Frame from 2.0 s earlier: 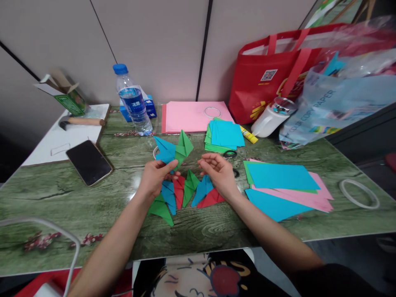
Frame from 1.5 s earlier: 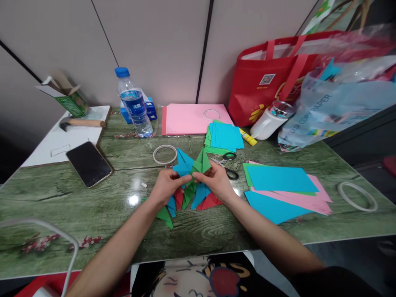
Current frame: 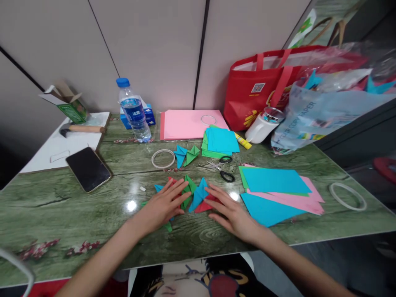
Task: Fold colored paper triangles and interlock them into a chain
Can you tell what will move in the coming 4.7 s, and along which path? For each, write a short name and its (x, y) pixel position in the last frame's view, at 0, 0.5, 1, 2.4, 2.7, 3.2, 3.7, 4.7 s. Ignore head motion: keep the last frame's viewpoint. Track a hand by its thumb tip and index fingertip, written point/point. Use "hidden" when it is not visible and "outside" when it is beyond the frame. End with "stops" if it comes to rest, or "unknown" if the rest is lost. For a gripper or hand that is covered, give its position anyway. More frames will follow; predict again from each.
green, blue and red origami chain: (187, 193) (192, 194) (192, 191) (189, 189) (189, 190) (185, 195) (183, 188) (180, 179)
left hand: (184, 211)/(193, 197) (191, 211)/(197, 199) (192, 215)/(197, 194) (198, 220)/(204, 203) (199, 221)/(204, 206) (171, 188)/(173, 180) (165, 194)/(159, 176) (167, 168)/(164, 169)
right hand: (211, 215)/(202, 203) (206, 212)/(199, 202) (207, 212)/(199, 204) (221, 199)/(217, 190) (213, 204)/(213, 187) (207, 203)/(204, 189) (198, 198)/(198, 183) (172, 171)/(171, 160)

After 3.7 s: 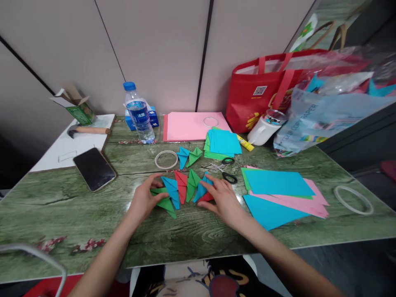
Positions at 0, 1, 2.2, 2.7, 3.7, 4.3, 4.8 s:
left hand: (168, 193)/(163, 176) (171, 168)/(168, 170) (172, 170)/(170, 171) (173, 170)/(170, 171) (172, 169)/(169, 168) (168, 166)/(165, 162) (166, 165)/(162, 163)
right hand: (201, 199)/(200, 183) (175, 171)/(174, 161) (179, 173)/(176, 171) (177, 174)/(176, 173) (175, 174)/(176, 175) (177, 177)/(178, 176) (173, 174)/(176, 173)

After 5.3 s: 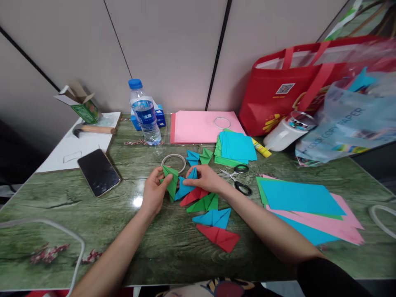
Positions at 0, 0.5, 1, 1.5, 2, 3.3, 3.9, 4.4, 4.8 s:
left hand: (176, 175)/(170, 169) (178, 177)/(173, 168) (178, 178)/(174, 168) (178, 177)/(172, 168) (179, 179)/(172, 169) (179, 178)/(172, 170) (181, 179)/(173, 174) (182, 180)/(173, 174) (184, 183)/(177, 178)

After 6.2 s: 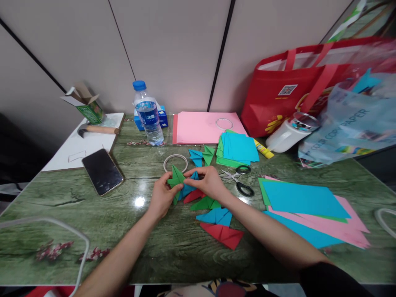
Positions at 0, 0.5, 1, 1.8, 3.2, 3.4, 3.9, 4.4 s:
green, blue and red origami chain: (198, 200) (198, 202) (199, 201) (201, 201) (207, 201) (207, 203) (206, 202) (202, 197)
left hand: (187, 185)/(182, 176) (186, 184)/(180, 178) (187, 184)/(181, 178) (190, 188)/(189, 183) (197, 188)/(196, 185) (197, 190)/(195, 187) (195, 189)/(192, 185) (190, 185)/(186, 181)
right hand: (184, 181)/(184, 178) (184, 182)/(183, 181) (185, 179)/(188, 179) (183, 181)/(190, 174) (207, 190)/(207, 180) (207, 194)/(207, 184) (204, 190)/(206, 186) (206, 196)/(205, 181)

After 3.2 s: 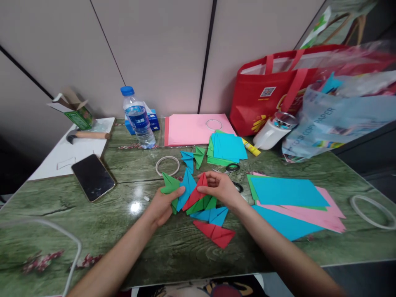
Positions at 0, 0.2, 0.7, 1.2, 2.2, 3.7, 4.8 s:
green, blue and red origami chain: (197, 200) (197, 202) (196, 201) (193, 196) (195, 198) (197, 202) (193, 188)
left hand: (187, 188)/(187, 186) (187, 190)/(186, 187) (186, 189)/(184, 186) (181, 185)/(177, 182) (182, 187)/(181, 183) (187, 194)/(188, 188) (185, 175)/(183, 173)
right hand: (197, 190)/(198, 180) (197, 194)/(197, 184) (194, 189)/(197, 185) (197, 195)/(196, 182) (196, 196)/(196, 185) (195, 191)/(198, 191) (189, 170)/(189, 169)

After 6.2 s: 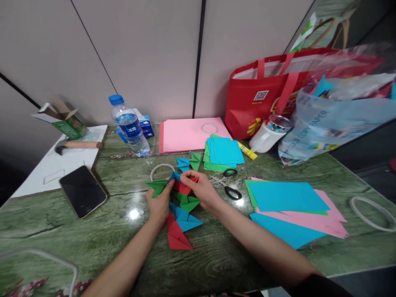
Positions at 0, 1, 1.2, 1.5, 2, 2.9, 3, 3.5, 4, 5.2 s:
left hand: (173, 180)/(169, 178) (175, 181)/(172, 179) (177, 181)/(173, 182) (176, 181)/(173, 182) (175, 181)/(172, 182) (178, 185)/(173, 185) (178, 185)/(173, 185) (179, 187)/(174, 186) (178, 185)/(173, 183) (179, 184)/(172, 182)
right hand: (179, 177)/(182, 179) (183, 178)/(184, 180) (182, 179)/(184, 181) (181, 179)/(183, 181) (180, 187)/(181, 184) (187, 190)/(183, 184) (187, 191)/(183, 184) (189, 191)/(183, 185) (190, 191)/(184, 184) (181, 191)/(181, 179)

